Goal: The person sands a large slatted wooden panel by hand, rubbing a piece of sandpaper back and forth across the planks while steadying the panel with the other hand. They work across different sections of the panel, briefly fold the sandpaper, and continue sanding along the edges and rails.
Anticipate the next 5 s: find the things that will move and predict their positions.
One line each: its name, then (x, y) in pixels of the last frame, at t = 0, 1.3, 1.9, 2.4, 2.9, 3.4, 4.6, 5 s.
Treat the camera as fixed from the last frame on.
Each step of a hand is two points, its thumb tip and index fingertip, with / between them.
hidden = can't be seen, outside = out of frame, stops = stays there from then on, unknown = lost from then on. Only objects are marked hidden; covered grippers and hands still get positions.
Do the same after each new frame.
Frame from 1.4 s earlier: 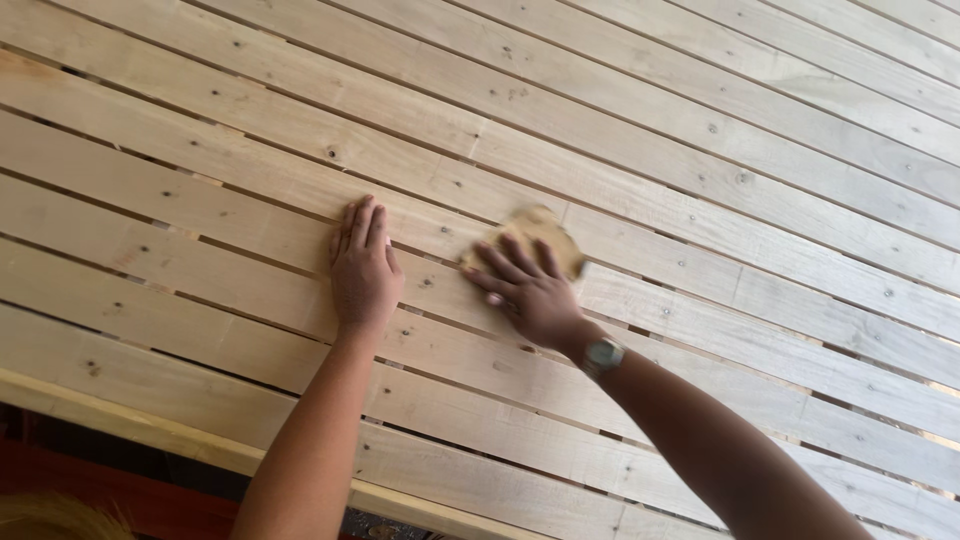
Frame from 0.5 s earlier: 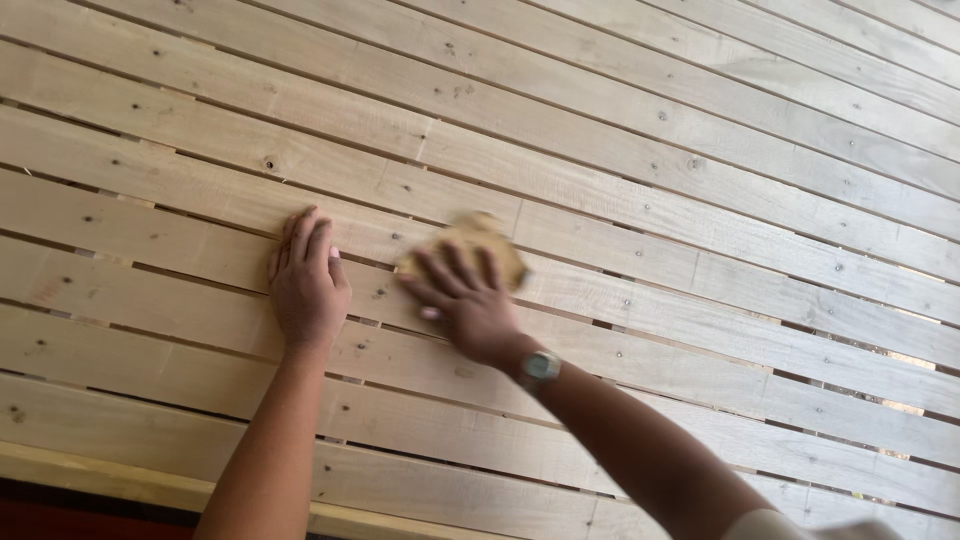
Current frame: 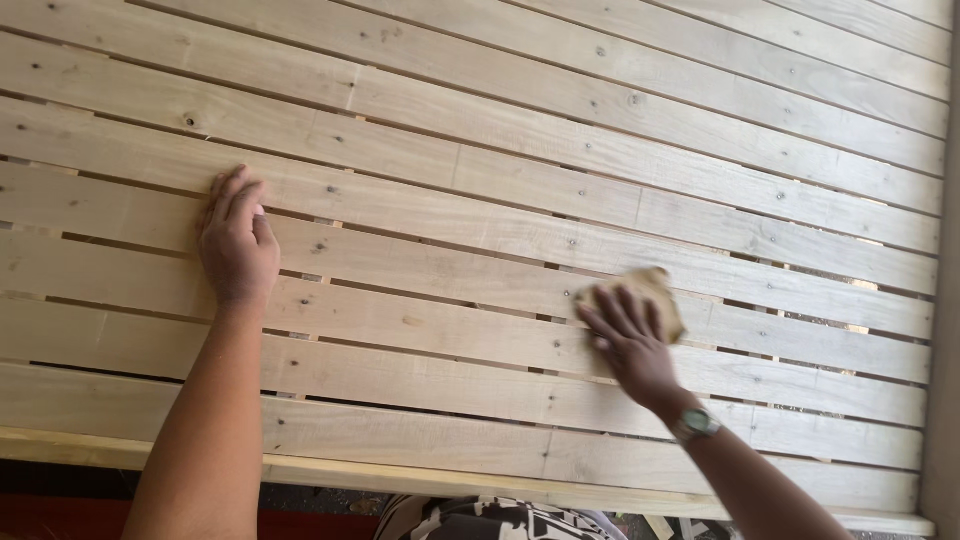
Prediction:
tan sandpaper sheet: (631, 309) (477, 275) (523, 288) (476, 277) (336, 239) (487, 269) (572, 281) (427, 262)
left hand: (256, 204)/(261, 181) (287, 241)/(272, 192) (285, 242)/(278, 203) (267, 237)/(274, 200) (272, 234)/(276, 200) (271, 236)/(275, 202) (261, 231)/(266, 199) (258, 230)/(264, 196)
right hand: (592, 341)/(578, 304) (433, 314)/(414, 284) (476, 327)/(458, 300) (447, 330)/(421, 303) (308, 312)/(281, 288) (448, 318)/(428, 286) (532, 297)/(521, 256) (382, 299)/(376, 253)

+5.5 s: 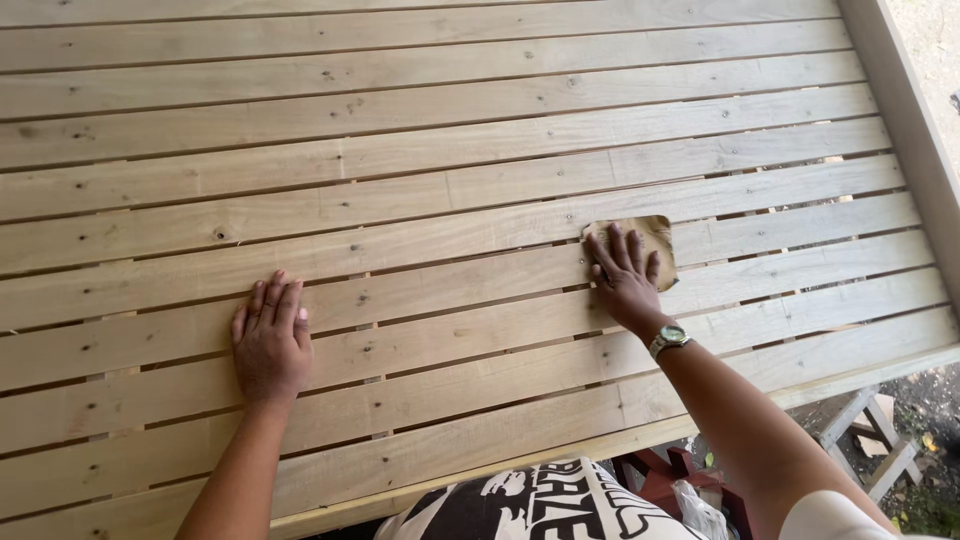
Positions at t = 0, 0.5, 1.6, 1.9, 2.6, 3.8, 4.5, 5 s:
tan sandpaper sheet: (630, 255) (478, 267) (541, 265) (401, 271) (436, 279) (436, 288) (397, 270) (394, 271)
right hand: (588, 261)/(583, 226) (457, 314)/(429, 288) (504, 304)/(490, 270) (389, 325)/(361, 301) (429, 335)/(399, 315) (429, 336)/(398, 311) (391, 315)/(359, 291) (381, 318)/(357, 290)

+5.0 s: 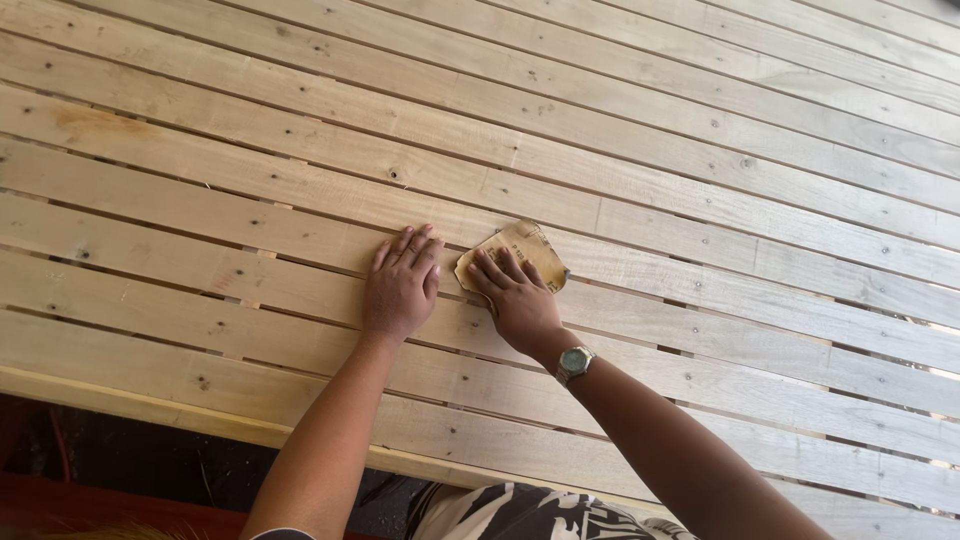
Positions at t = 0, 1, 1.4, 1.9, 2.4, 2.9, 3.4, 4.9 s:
tan sandpaper sheet: (511, 266) (541, 270) (605, 305) (528, 274) (638, 320) (638, 319) (527, 290) (528, 270)
right hand: (483, 302)/(471, 268) (511, 304)/(499, 269) (569, 337)/(557, 300) (502, 316)/(486, 281) (602, 353)/(591, 317) (615, 357)/(595, 332) (507, 337)/(487, 308) (495, 305)/(490, 262)

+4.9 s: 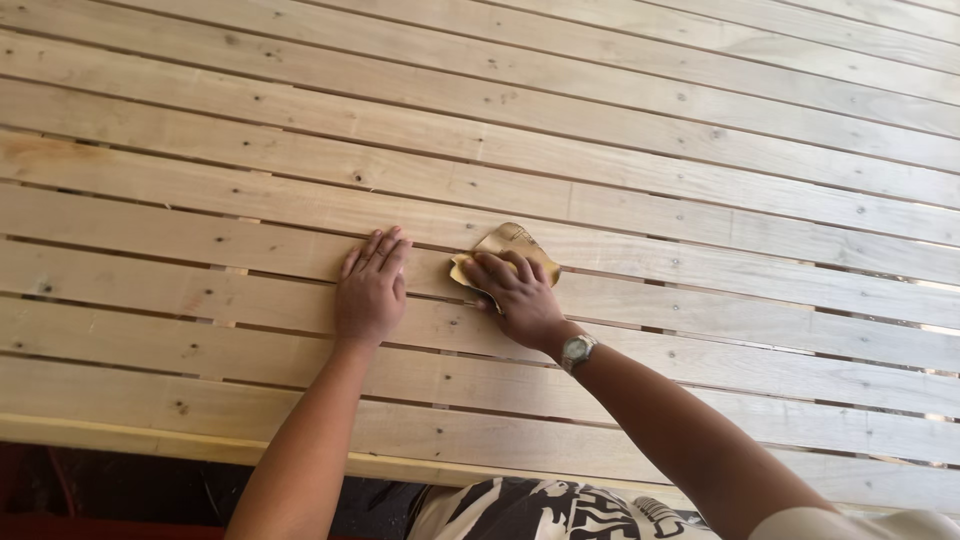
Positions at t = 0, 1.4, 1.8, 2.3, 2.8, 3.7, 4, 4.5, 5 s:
tan sandpaper sheet: (506, 262) (694, 292) (469, 250) (714, 289) (542, 253) (601, 348) (570, 335) (592, 352) (730, 393)
left hand: (397, 270)/(404, 239) (391, 272)/(395, 239) (392, 272)/(396, 238) (393, 273)/(397, 238) (389, 269)/(393, 237) (403, 301)/(403, 263) stops
right hand: (476, 300)/(467, 257) (659, 303)/(663, 265) (451, 294)/(435, 260) (674, 284)/(690, 250) (511, 284)/(503, 248) (572, 380)/(565, 344) (539, 364)/(531, 326) (564, 387)/(553, 335) (703, 400)/(690, 374)

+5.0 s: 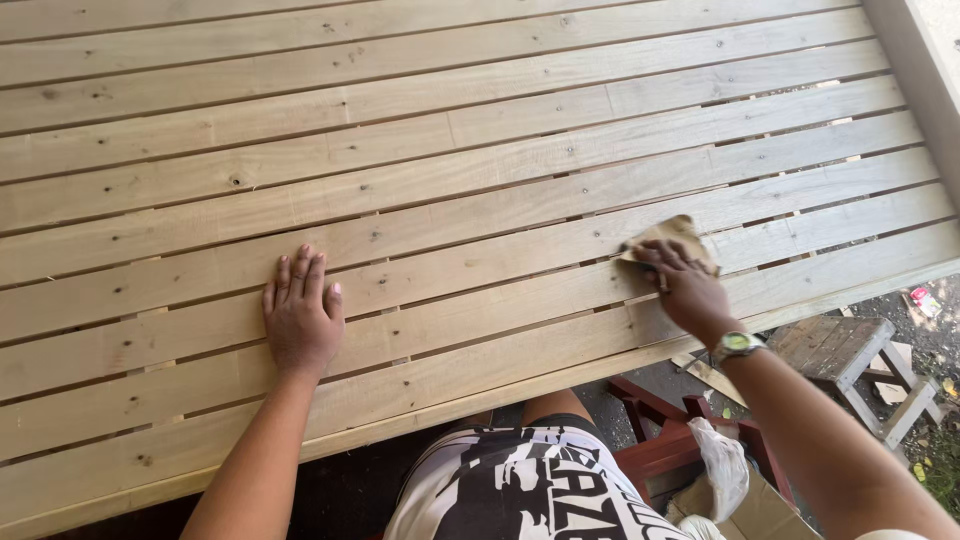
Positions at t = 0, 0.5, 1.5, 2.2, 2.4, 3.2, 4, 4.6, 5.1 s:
tan sandpaper sheet: (669, 253) (510, 301) (502, 302) (496, 303) (403, 323) (688, 192) (479, 262) (515, 252) (321, 273)
left hand: (333, 287)/(318, 255) (333, 286)/(318, 254) (341, 285)/(323, 254) (340, 285)/(324, 255) (333, 282)/(323, 257) (327, 284)/(321, 257) (328, 282)/(321, 256) (523, 296)/(536, 269) (375, 295)/(367, 245)
right hand: (648, 270)/(631, 252) (487, 333)/(467, 293) (487, 334)/(459, 295) (482, 338)/(460, 296) (406, 357)/(365, 319) (653, 236)/(653, 185) (464, 316)/(438, 272) (530, 300)/(562, 225) (572, 289)/(570, 246)

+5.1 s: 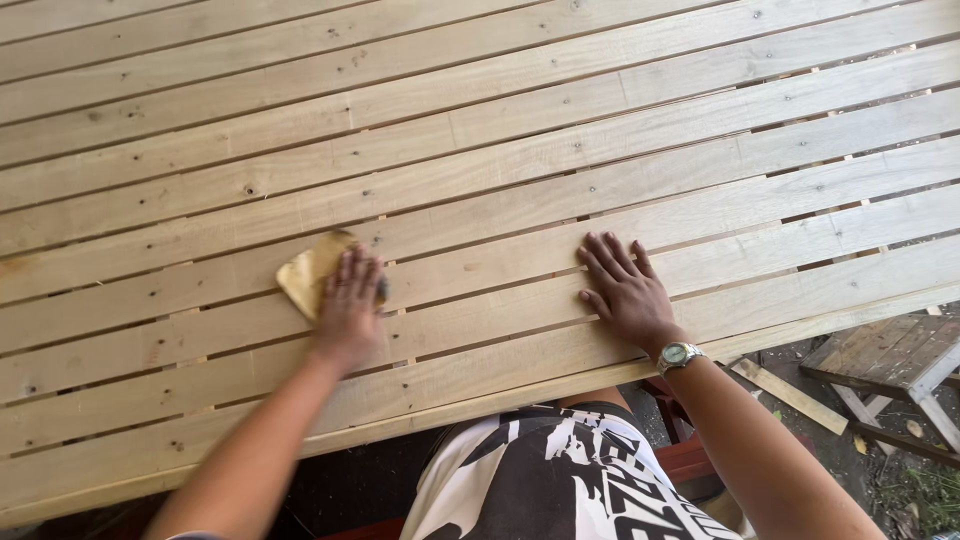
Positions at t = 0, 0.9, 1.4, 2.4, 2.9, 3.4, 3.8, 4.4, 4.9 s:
tan sandpaper sheet: (330, 276) (465, 234) (448, 209) (426, 289) (422, 294) (425, 274) (428, 262) (418, 285) (462, 261)
left hand: (382, 296)/(374, 247) (505, 278)/(523, 253) (503, 250)/(518, 225) (483, 303)/(483, 277) (472, 293)/(460, 265) (474, 291)/(463, 263) (471, 284)/(462, 262) (472, 286)/(461, 261) (501, 289)/(507, 270)

